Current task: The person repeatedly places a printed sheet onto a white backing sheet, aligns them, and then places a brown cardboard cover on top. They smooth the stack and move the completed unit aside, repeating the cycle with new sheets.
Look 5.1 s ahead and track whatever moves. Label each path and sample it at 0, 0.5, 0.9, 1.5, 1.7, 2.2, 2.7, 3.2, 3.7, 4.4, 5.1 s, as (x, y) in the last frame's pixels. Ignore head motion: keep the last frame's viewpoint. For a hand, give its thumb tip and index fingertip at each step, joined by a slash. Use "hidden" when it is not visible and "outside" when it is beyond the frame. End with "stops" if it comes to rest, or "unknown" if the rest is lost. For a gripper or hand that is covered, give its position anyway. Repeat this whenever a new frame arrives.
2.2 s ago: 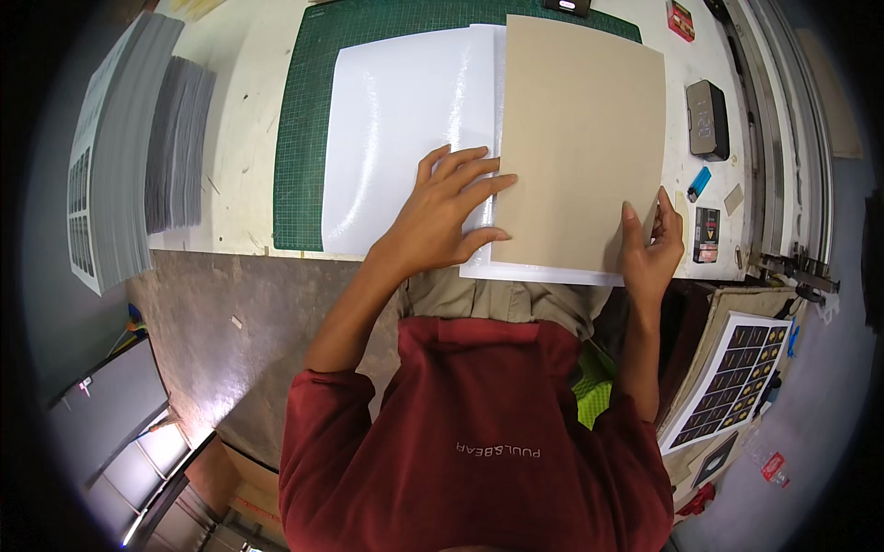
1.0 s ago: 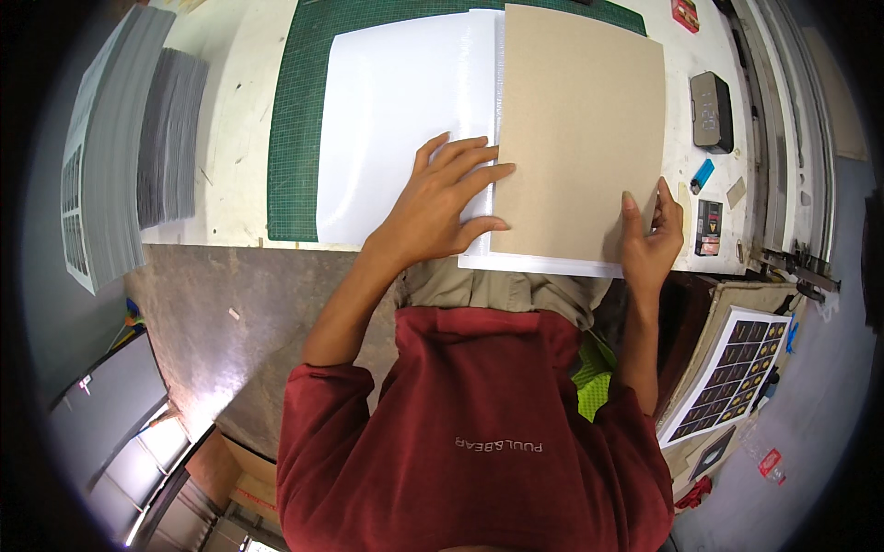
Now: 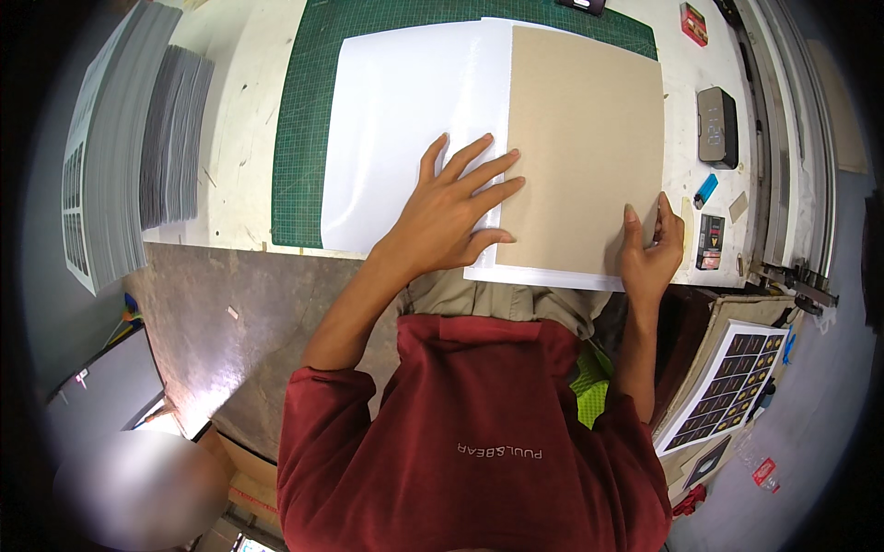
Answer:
printed sheet with glossy white back: (492, 138) (492, 138) (498, 144) (584, 150) (585, 146) (579, 149) (559, 148) (568, 148) stops
printed sheet with glossy white back: (725, 388) (725, 388) (725, 388) (725, 388) (725, 388) (725, 388) (725, 388) (721, 382) (700, 390) (702, 395) (751, 419)
left hand: (509, 240)/(519, 184) (491, 260)/(494, 212) (398, 254)/(304, 271) (576, 210)/(552, 118) (579, 208)/(554, 111) (649, 270)/(658, 218) (498, 127)/(461, 82) (431, 124)/(419, 89) (412, 42)/(388, 10) (567, 18)/outside outside
right hand: (630, 211)/(661, 196) (570, 210)/(578, 187) (573, 208)/(580, 185) (638, 263)/(660, 226) (588, 256)/(609, 218) (584, 266)/(601, 236) (630, 155)/(646, 127) (753, 386)/(754, 400) (706, 419)/(688, 442) (715, 431)/(708, 453) (742, 483)/(738, 484)

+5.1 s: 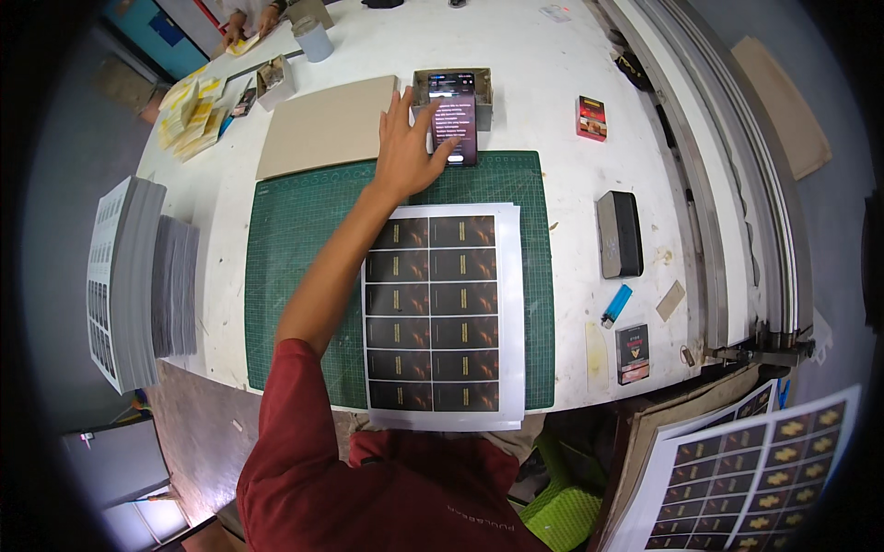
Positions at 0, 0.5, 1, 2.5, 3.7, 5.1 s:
printed sheet with glossy white back: (746, 486) (802, 453) hidden (651, 163) (402, 316) (359, 334)
brown cardboard sheet: (327, 126) (327, 126) (327, 126) (327, 126) (327, 126) (456, 305)
left hand: (454, 141)/(438, 101) (460, 122)/(436, 79) (477, 188)/(473, 151) (499, 162)/(492, 120) (273, 270)/(263, 236) (373, 389)/(357, 342)

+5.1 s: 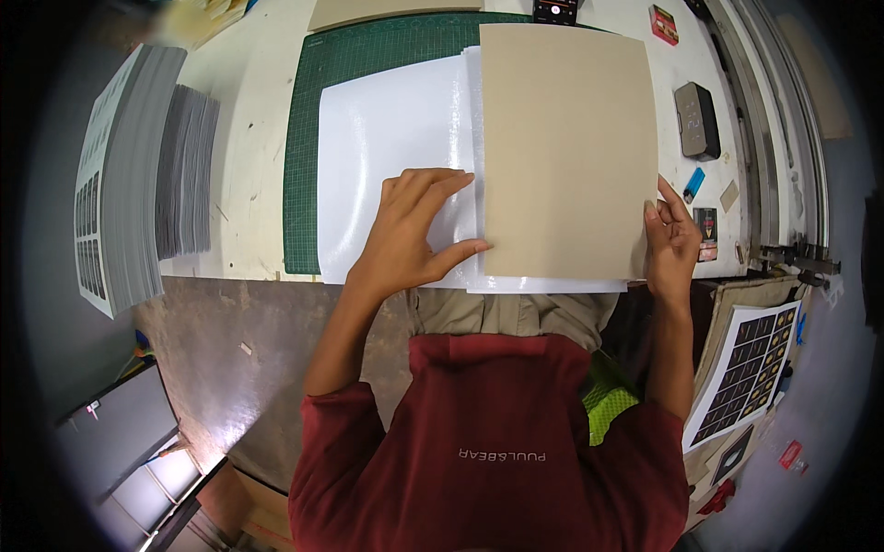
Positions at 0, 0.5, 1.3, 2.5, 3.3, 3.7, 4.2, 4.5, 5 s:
printed sheet with glossy white back: (467, 172) (467, 172) (467, 172) (467, 172) (480, 155) (478, 163) (505, 130) (576, 148) (571, 154)
left hand: (482, 242)/(469, 178) (478, 253)/(468, 193) (479, 255)/(475, 197) (485, 243)/(486, 196) (430, 286)/(377, 257) (365, 267)/(285, 306) (546, 222)/(532, 134) (569, 224)/(555, 139) (641, 119)/(620, 66)
right hand: (646, 206)/(651, 176) (634, 208)/(641, 181) (634, 209)/(641, 181) (635, 207)/(640, 185) (579, 150)/(582, 127) (547, 31)/(588, 38) (697, 54)/(686, 57) (625, 244)/(640, 196) (580, 246)/(597, 198)

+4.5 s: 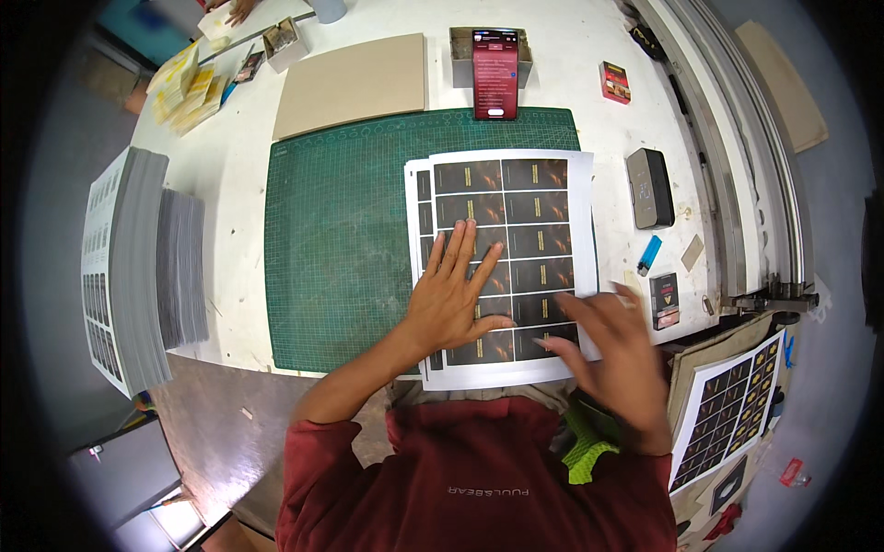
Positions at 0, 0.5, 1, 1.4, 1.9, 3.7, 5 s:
printed sheet with glossy white back: (727, 407) (727, 407) (727, 407) (727, 407) (727, 407) (842, 308) (715, 110)
left hand: (512, 322)/(494, 243) (584, 201)/(562, 146) (571, 228)/(568, 176) (470, 336)/(447, 272) (438, 259)/(404, 214) (728, 222)/(741, 188) (679, 110)/(671, 106)
right hand: (553, 348)/(565, 302) (527, 337)/(541, 291) (526, 335)/(538, 291) (584, 256)/(610, 224) (580, 241)/(597, 205) unknown

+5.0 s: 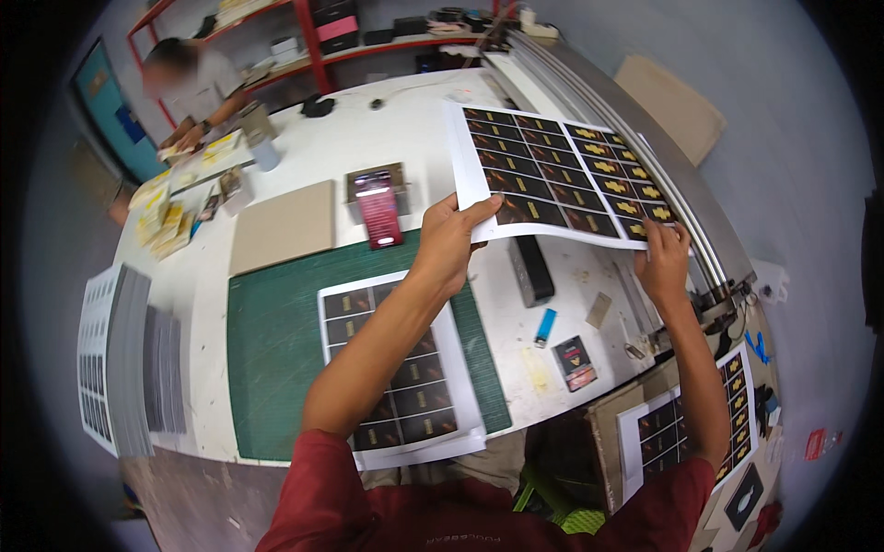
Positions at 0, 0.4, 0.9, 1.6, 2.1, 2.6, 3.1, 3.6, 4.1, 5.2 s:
printed sheet with glossy white back: (564, 175) (307, 273) (341, 368) (351, 378) (343, 377) stops
brown cardboard sheet: (283, 225) (283, 225) (283, 225) (275, 233) (269, 226) (383, 299) (401, 354) stops
left hand: (495, 198)/(494, 197) (146, 358)/(153, 267) (226, 374)/(211, 342) (261, 384)/(251, 361) (252, 369)/(227, 351) (309, 388)/(289, 358) (363, 437)/(344, 394) (364, 436)/(345, 396) (365, 438)/(347, 397) (366, 434)/(355, 400)
right hand: (640, 247)/(646, 217) (610, 222)/(595, 164) (369, 275)/(358, 254) (324, 263)/(317, 242) (306, 241)/(298, 236) (454, 323)/(459, 292) (478, 373)/(484, 348) (477, 373)/(482, 349) (478, 372)/(482, 348) (435, 393)/(431, 375)

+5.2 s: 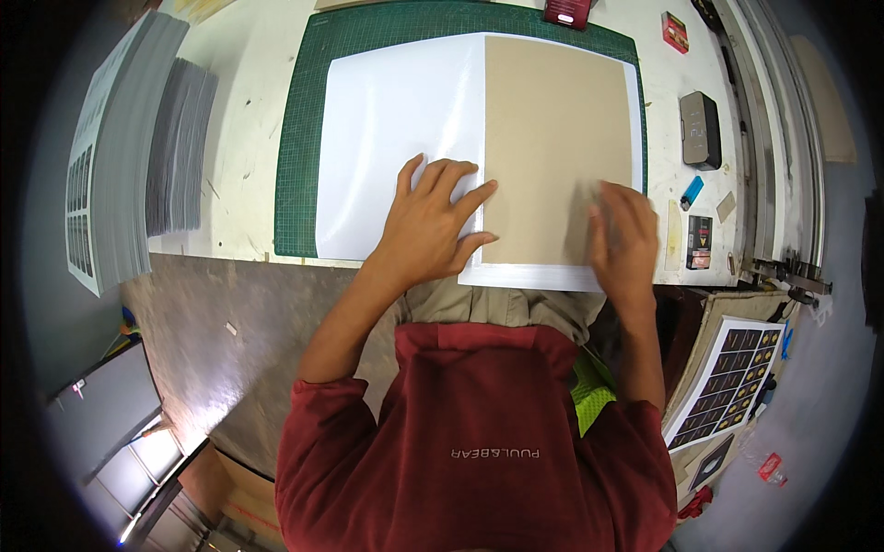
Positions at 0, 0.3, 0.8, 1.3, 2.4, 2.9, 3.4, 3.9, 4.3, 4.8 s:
printed sheet with glossy white back: (478, 149) (477, 154) (470, 134) (555, 151) (547, 152) stops
printed sheet with glossy white back: (727, 382) (727, 382) (727, 382) (727, 382) (711, 390) (704, 393) (827, 354) (853, 217) (813, 163) (811, 108)
left hand: (489, 235)/(491, 186) (449, 270)/(424, 218) (513, 187)/(432, 107) (558, 197)/(510, 107) (636, 225)/(625, 188) (625, 226)/(616, 193) (713, 235)/(744, 210) (799, 182)/(788, 175) (785, 155)/(775, 145) (742, 36)/(733, 30)
right hand: (600, 210)/(606, 186) (570, 214)/(575, 187) (601, 209)/(598, 186) (578, 261)/(600, 224) (727, 405)/(721, 434) (727, 420)/(718, 447) (811, 450)/(813, 443) (864, 278)/(864, 281) (837, 238)/(834, 254) (795, 204)/(810, 189)

